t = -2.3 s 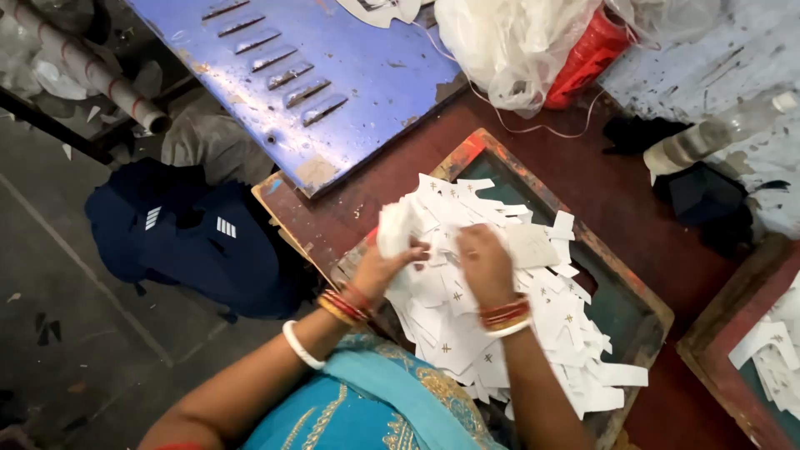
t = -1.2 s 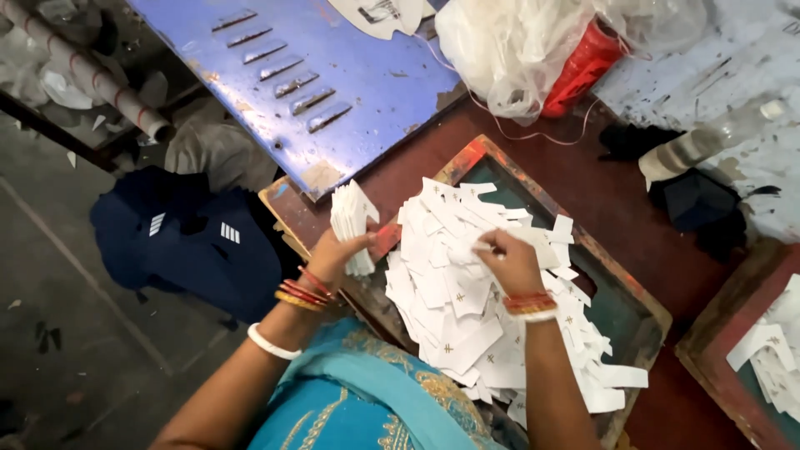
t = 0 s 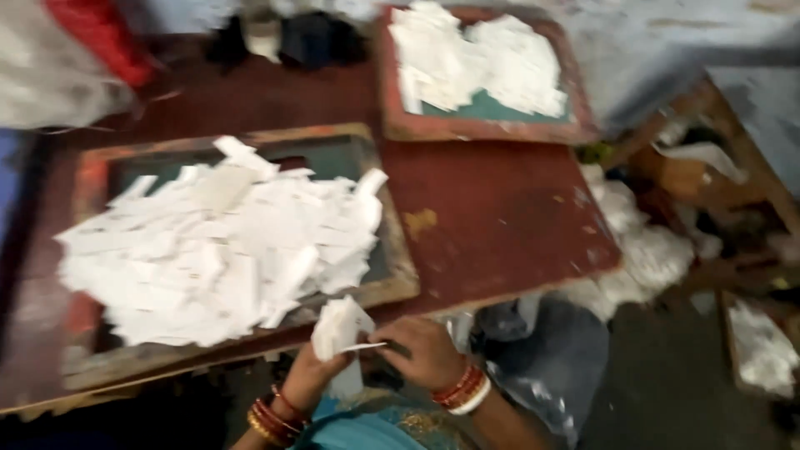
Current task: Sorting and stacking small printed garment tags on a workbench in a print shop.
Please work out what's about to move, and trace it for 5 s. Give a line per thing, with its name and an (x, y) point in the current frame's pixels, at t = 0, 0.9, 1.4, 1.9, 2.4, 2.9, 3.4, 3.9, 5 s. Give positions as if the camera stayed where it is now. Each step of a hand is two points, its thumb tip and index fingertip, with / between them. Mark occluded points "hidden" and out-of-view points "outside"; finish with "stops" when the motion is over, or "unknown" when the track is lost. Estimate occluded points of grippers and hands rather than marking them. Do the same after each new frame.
stack of white garment tags: (339, 335) outside outside outside outside outside outside outside outside
single white printed tag: (364, 346) outside outside outside outside outside outside outside outside
left hand: (350, 355)/(357, 335) outside outside outside outside outside outside outside outside
right hand: (380, 353)/(375, 340) outside outside outside outside outside outside outside outside

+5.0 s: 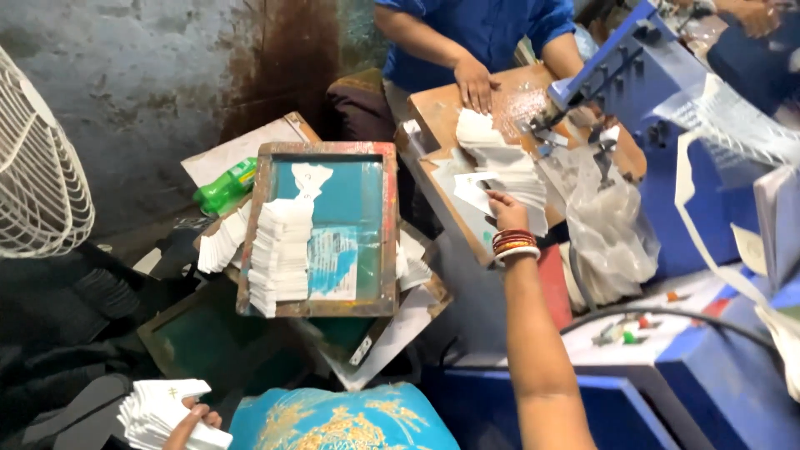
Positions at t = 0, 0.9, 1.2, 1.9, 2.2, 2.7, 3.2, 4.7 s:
stack of white garment tags: (169, 415) (206, 368) (278, 379) outside outside outside outside outside
single white printed tag: (474, 191) (395, 245) (367, 422) hidden hidden hidden hidden hidden
left hand: (200, 403)/(193, 393) (234, 376)/(220, 359) (290, 419)/(294, 389) outside outside outside outside outside
right hand: (491, 199)/(487, 191) (423, 251)/(417, 244) (393, 438)/(386, 427) outside outside outside outside outside

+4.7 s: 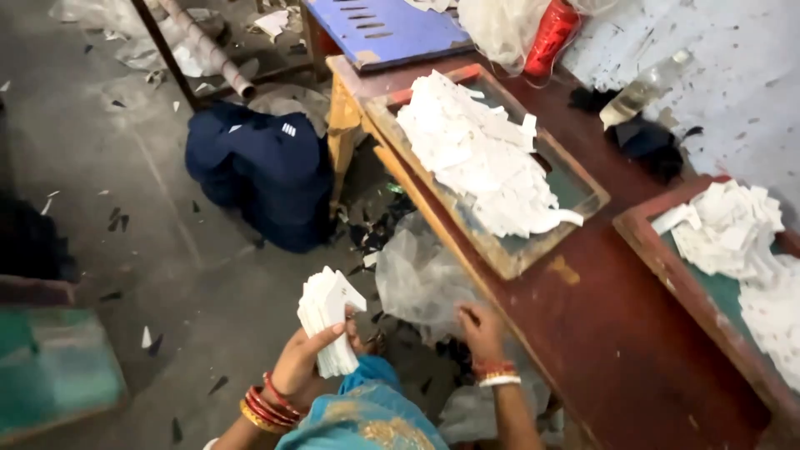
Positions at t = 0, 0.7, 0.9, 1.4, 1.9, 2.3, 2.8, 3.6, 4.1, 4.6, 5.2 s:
stack of white garment tags: (329, 316) (377, 142) (396, 121) (434, 116) (463, 137) (472, 140) (464, 120) (454, 120) (454, 124) (457, 117) (452, 115)
left hand: (338, 328)/(352, 315) (392, 148)/(392, 147) (410, 126)/(411, 127) (445, 124)/(446, 128) (470, 143)/(470, 152) (479, 146)/(481, 152) (469, 128)/(472, 130) (458, 133)/(462, 132) (460, 129)/(465, 136) (460, 130)/(467, 135) (460, 125)/(464, 129)
right hand: (462, 315)/(458, 308) (463, 164)/(461, 162) (459, 160)/(454, 155) (497, 162)/(507, 156) (488, 155)/(487, 156) (500, 168)/(502, 165) (518, 201)/(521, 193) (496, 176)/(501, 181) (492, 173)/(503, 181) (513, 203)/(526, 200) (488, 151)/(493, 159)

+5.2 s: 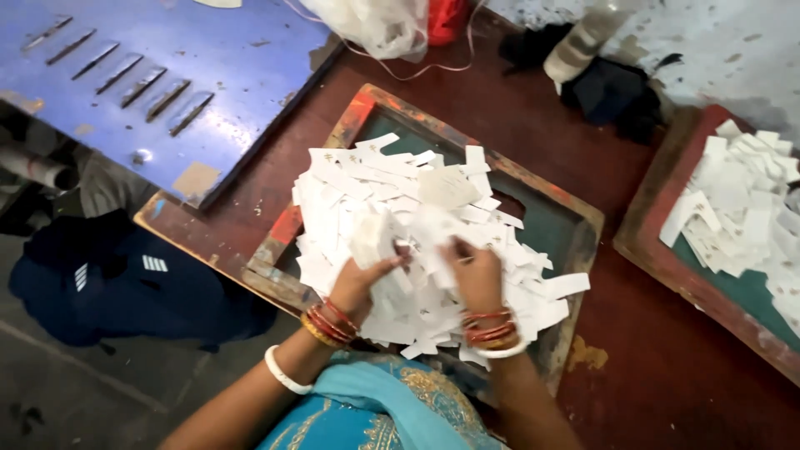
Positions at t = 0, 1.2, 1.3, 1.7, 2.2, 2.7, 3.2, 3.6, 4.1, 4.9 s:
stack of white garment tags: (375, 244) (385, 234) (371, 232) (361, 241) (306, 235) (320, 217) (278, 224) (286, 222) (305, 223) (326, 198)
cream square paper card: (448, 189) (448, 189) (448, 189) (448, 189) (448, 189) (441, 190) (511, 191) (539, 206) stops
left hand: (396, 263)/(400, 250) (405, 276)/(396, 233) (390, 268)/(391, 244) (379, 279)/(372, 238) (340, 264)/(336, 248) (347, 252)/(346, 231) (308, 250)/(308, 233) (314, 251)/(318, 236) (332, 253)/(334, 238) (354, 217)/(352, 202)
right hand: (442, 250)/(451, 248) (434, 230)/(434, 222) (450, 236)/(443, 226) (457, 242)/(467, 231) (454, 186)/(444, 165) (456, 204)/(443, 178) (527, 184)/(528, 174) (473, 211)/(470, 201) (463, 205)/(454, 194) (384, 209)/(382, 199)

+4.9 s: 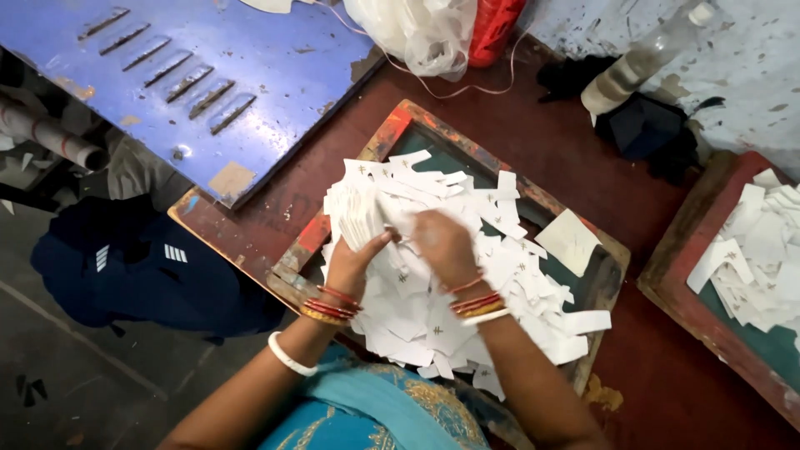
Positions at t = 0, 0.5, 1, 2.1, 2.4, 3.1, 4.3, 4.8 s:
stack of white garment tags: (359, 216) (319, 224) (341, 213) (313, 227) (312, 226) (309, 222) (294, 233) (262, 249)
left hand: (385, 239)/(383, 222) (347, 238)/(346, 227) (369, 232)/(368, 221) (343, 245)/(339, 231) (343, 245)/(339, 232) (339, 240)/(336, 227) (323, 252)/(323, 236) (288, 261)/(273, 236)
right hand: (414, 233)/(413, 222) (425, 192)/(422, 179) (415, 211)/(416, 201) (438, 205)/(437, 194) (431, 173)/(427, 162) (384, 193)/(383, 183) (350, 241)/(344, 236) (384, 235)/(386, 229)

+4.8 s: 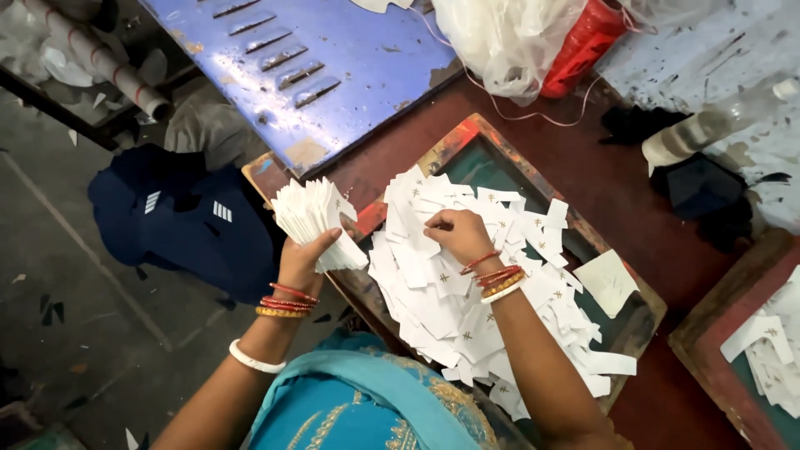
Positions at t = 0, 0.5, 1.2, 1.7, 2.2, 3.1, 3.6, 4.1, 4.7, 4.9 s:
stack of white garment tags: (315, 219) (328, 217) (321, 215) (331, 210) (321, 214) (371, 223) (369, 214) (351, 206) (431, 234) (510, 336)
left hand: (337, 235)/(327, 209) (351, 235)/(343, 209) (345, 234)/(335, 209) (353, 226)/(349, 207) (344, 229)/(337, 206) (370, 237)/(387, 231) (383, 235)/(391, 216) (367, 227)/(377, 212) (441, 272)/(446, 238) (507, 379)/(520, 309)
right hand: (427, 232)/(430, 226) (400, 235)/(412, 217) (403, 210)/(410, 201) (380, 214)/(400, 215) (519, 177)/(515, 167) (466, 226)/(450, 210) (456, 214)/(449, 205) (470, 162)/(476, 173) (457, 264)/(463, 263) (515, 357)/(497, 322)

